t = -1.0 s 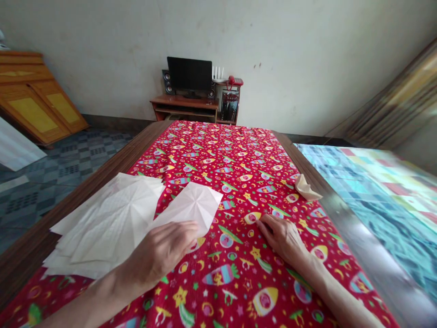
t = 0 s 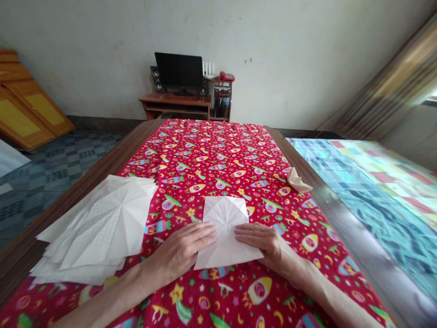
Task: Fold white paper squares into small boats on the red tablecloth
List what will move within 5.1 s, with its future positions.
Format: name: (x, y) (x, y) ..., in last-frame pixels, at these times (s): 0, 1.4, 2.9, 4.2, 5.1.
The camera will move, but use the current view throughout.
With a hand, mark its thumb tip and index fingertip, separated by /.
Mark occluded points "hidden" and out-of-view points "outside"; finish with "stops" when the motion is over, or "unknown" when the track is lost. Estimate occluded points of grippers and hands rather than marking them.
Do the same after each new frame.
creased white paper square: (226, 230) (228, 212) stops
left hand: (204, 248)/(220, 238) (217, 217)/(230, 208) (233, 238)/(240, 221) (228, 241)/(238, 225) (232, 236)/(238, 221)
right hand: (247, 249)/(233, 241) (243, 210)/(249, 222) (243, 211)/(249, 221) (239, 256)/(234, 225) (245, 229)/(242, 236)

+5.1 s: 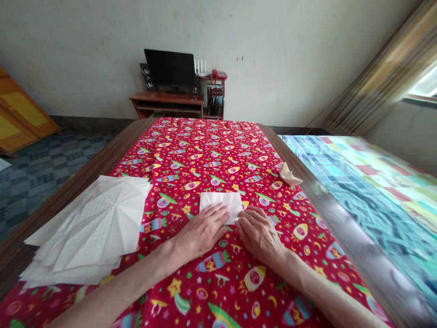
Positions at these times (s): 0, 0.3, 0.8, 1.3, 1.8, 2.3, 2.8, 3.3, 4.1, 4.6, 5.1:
creased white paper square: (221, 207) (221, 207) (222, 208) (221, 208) (221, 208) (224, 207) (220, 215) (219, 219) (218, 210) stops
left hand: (227, 229)/(233, 215) (230, 221)/(234, 203) (210, 214)/(213, 197) (206, 208)/(213, 198) (196, 202)/(211, 195) (191, 210)/(212, 200) (199, 221)/(211, 218) (200, 225)/(212, 222) (204, 214)/(200, 219) (207, 222)/(226, 212) (213, 224)/(228, 212)
right hand: (239, 222)/(237, 228) (232, 221)/(229, 199) (232, 221)/(232, 204) (223, 227)/(214, 221) (216, 228)/(212, 226) (227, 226)/(222, 224) (241, 226)/(233, 225) (238, 229)/(231, 226) (232, 214)/(238, 222) (232, 213)/(237, 218) (231, 211)/(238, 217)

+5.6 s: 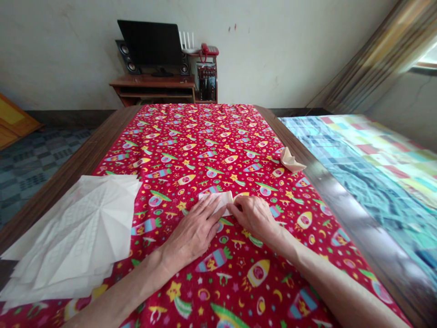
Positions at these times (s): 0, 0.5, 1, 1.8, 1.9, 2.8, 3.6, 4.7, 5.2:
creased white paper square: (217, 203) (216, 203) (215, 204) (217, 204) (217, 205) (215, 206) (216, 194) (216, 204) (216, 203)
left hand: (218, 223)/(229, 207) (218, 223)/(228, 205) (199, 232)/(212, 217) (211, 230)/(220, 211) (209, 228)/(218, 211) (206, 225)/(214, 208) (201, 222)/(215, 205) (213, 225)/(211, 230) (209, 218)/(203, 226)
right hand: (231, 204)/(239, 213) (225, 237)/(220, 210) (234, 240)/(227, 213) (230, 221)/(224, 199) (231, 217)/(224, 197) (231, 212)/(232, 214) (233, 199)/(235, 206) (227, 223)/(226, 224) (230, 232)/(225, 229)

